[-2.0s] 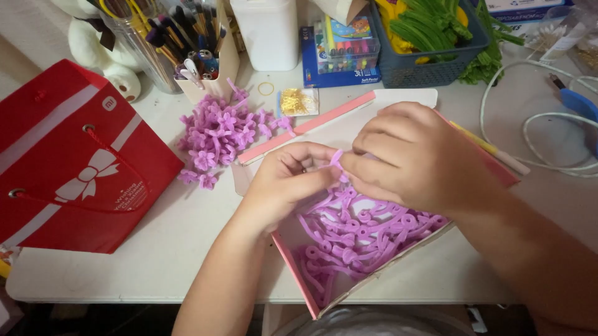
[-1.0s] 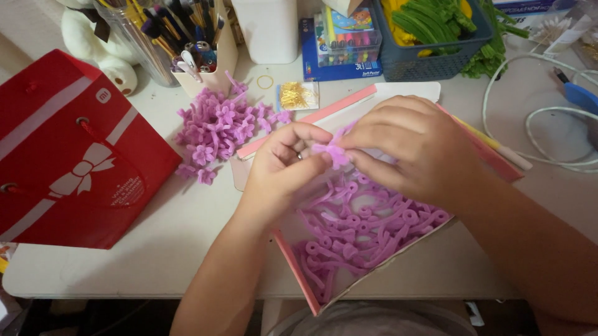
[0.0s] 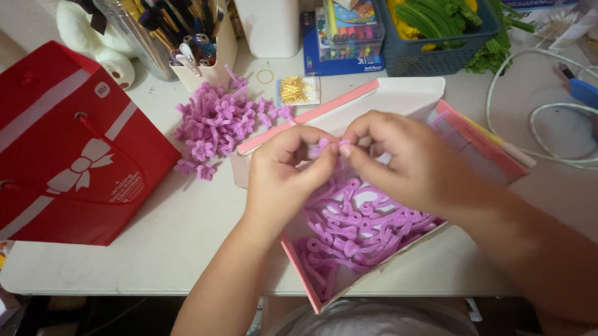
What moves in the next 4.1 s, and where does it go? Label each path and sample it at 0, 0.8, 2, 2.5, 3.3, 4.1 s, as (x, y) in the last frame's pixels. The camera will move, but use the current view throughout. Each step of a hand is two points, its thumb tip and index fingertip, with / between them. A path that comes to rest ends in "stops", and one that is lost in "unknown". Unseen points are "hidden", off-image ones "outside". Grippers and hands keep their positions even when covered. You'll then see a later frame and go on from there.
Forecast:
right hand: (348, 152)/(345, 151) (350, 147)/(343, 145) (342, 145)/(342, 137) (351, 144)/(353, 145) (347, 144)/(352, 155) (345, 161)/(353, 160)

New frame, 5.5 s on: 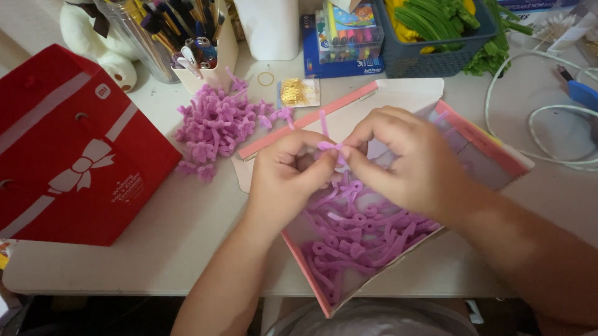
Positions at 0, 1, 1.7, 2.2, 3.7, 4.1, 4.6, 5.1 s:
purple pipe-cleaner flower: (335, 148) (332, 153) (333, 150) (329, 151) (326, 154) (345, 152) (348, 171) (335, 154)
left hand: (334, 155)/(333, 152) (329, 159)/(335, 157) (338, 158)/(345, 146) (328, 157)/(331, 152) (331, 154)/(327, 159) (332, 159)/(341, 136) (329, 168)/(345, 168) (331, 157)/(331, 164)
right hand: (345, 151)/(351, 154) (362, 159)/(349, 157) (344, 150)/(337, 143) (345, 153)/(345, 154) (343, 160)/(350, 160) (357, 143)/(360, 148) (357, 157)/(369, 163) (333, 165)/(344, 153)

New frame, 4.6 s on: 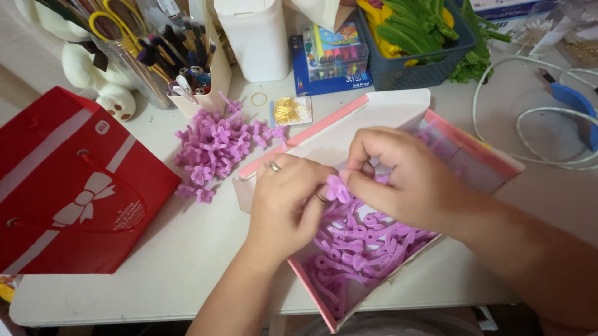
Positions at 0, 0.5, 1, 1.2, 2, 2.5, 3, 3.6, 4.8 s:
purple pipe-cleaner flower: (337, 189) (323, 174) (322, 184) (323, 189) (339, 210) (325, 191) (324, 198) (328, 201) (333, 191)
left hand: (319, 186)/(334, 186) (319, 177)/(320, 183) (322, 188)/(328, 189) (319, 190)/(328, 192) (338, 205)/(343, 208) (327, 201)/(338, 191) (324, 206)/(338, 210) (332, 205)/(339, 209) (332, 198)/(336, 208)
right hand: (345, 174)/(357, 180) (321, 185)/(331, 173) (338, 192)/(332, 195) (339, 222)/(328, 188) (336, 204)/(346, 197) (339, 213)/(337, 199) (358, 194)/(336, 210) (342, 210)/(329, 196) (338, 187)/(338, 183)

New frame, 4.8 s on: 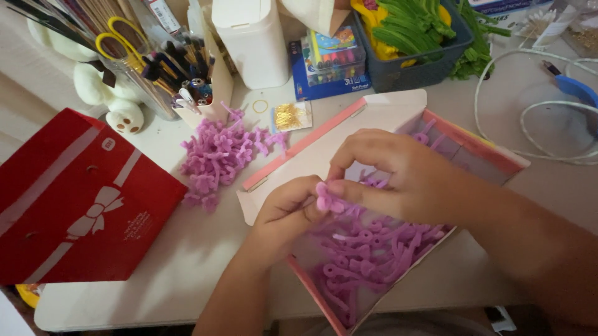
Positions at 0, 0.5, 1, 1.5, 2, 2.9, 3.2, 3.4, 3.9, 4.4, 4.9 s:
purple pipe-cleaner flower: (328, 197) (328, 193) (248, 141) (202, 152) hidden hidden hidden hidden hidden hidden hidden
purple coiled pipe-cleaner piece: hidden hidden hidden hidden hidden (374, 126) (427, 58) (410, 55) (392, 63) (351, 42) (392, 50)
left hand: (327, 204)/(332, 213) (326, 196)/(334, 209) (245, 147)/(251, 141) (194, 157)/(192, 128) (249, 150)/(251, 136) (374, 131)/(366, 129) (393, 92)/(392, 72) (394, 92)/(392, 42) (385, 71)/(387, 48) (389, 79)/(388, 50) (396, 69)/(389, 35)
right hand: (332, 193)/(332, 189) (332, 186)/(337, 184) (348, 168)/(348, 172) (371, 212)/(359, 201) (380, 213)/(375, 216) (390, 135)/(378, 125) (407, 69)/(391, 53) (395, 55)/(376, 53) (372, 65)/(364, 70) outside (398, 83)/(389, 71)

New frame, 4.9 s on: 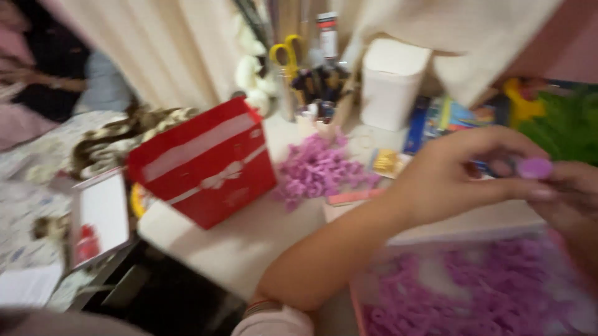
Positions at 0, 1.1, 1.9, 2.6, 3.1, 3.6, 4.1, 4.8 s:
purple coiled pipe-cleaner piece: (534, 169) (521, 167) (528, 187) (515, 184) (527, 174) (530, 180) (537, 180) (538, 185)
left hand: (535, 194)/(541, 161) (527, 180)/(533, 156) (531, 198)/(537, 179) (523, 193)/(526, 179) (518, 180)/(538, 164) (521, 185)/(550, 180) (529, 185)/(552, 174) (516, 191)/(552, 176)
right hand: (523, 196)/(519, 180) (530, 186)/(516, 201) (540, 196)/(538, 189) (536, 200)/(538, 194) (533, 191)/(541, 180) (548, 198)/(537, 193) (540, 200)/(548, 184) (554, 206)/(555, 189)

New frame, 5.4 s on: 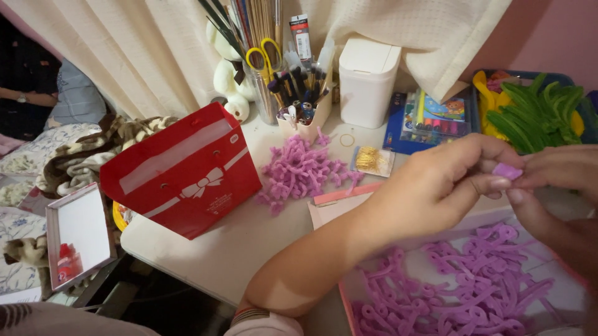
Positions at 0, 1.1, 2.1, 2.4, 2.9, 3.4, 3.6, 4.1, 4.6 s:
purple coiled pipe-cleaner piece: (506, 172) (514, 184) (506, 177) (506, 179) (505, 183) (507, 185) (509, 181) (506, 179) (511, 188)
left hand: (488, 177)/(515, 162) (503, 190)/(521, 171) (496, 185)/(511, 167) (495, 185)/(515, 170) (497, 187)/(512, 169) (491, 186)/(515, 176) (496, 186)/(516, 171) (502, 188)/(513, 174) (499, 198)/(503, 183)
right hand: (511, 191)/(515, 181) (522, 203)/(528, 182) (512, 192)/(518, 170) (516, 188)/(516, 175) (520, 182)/(516, 175) (529, 182)/(524, 178) (528, 187)/(539, 171) (522, 195)/(521, 183) (522, 197)/(514, 177)

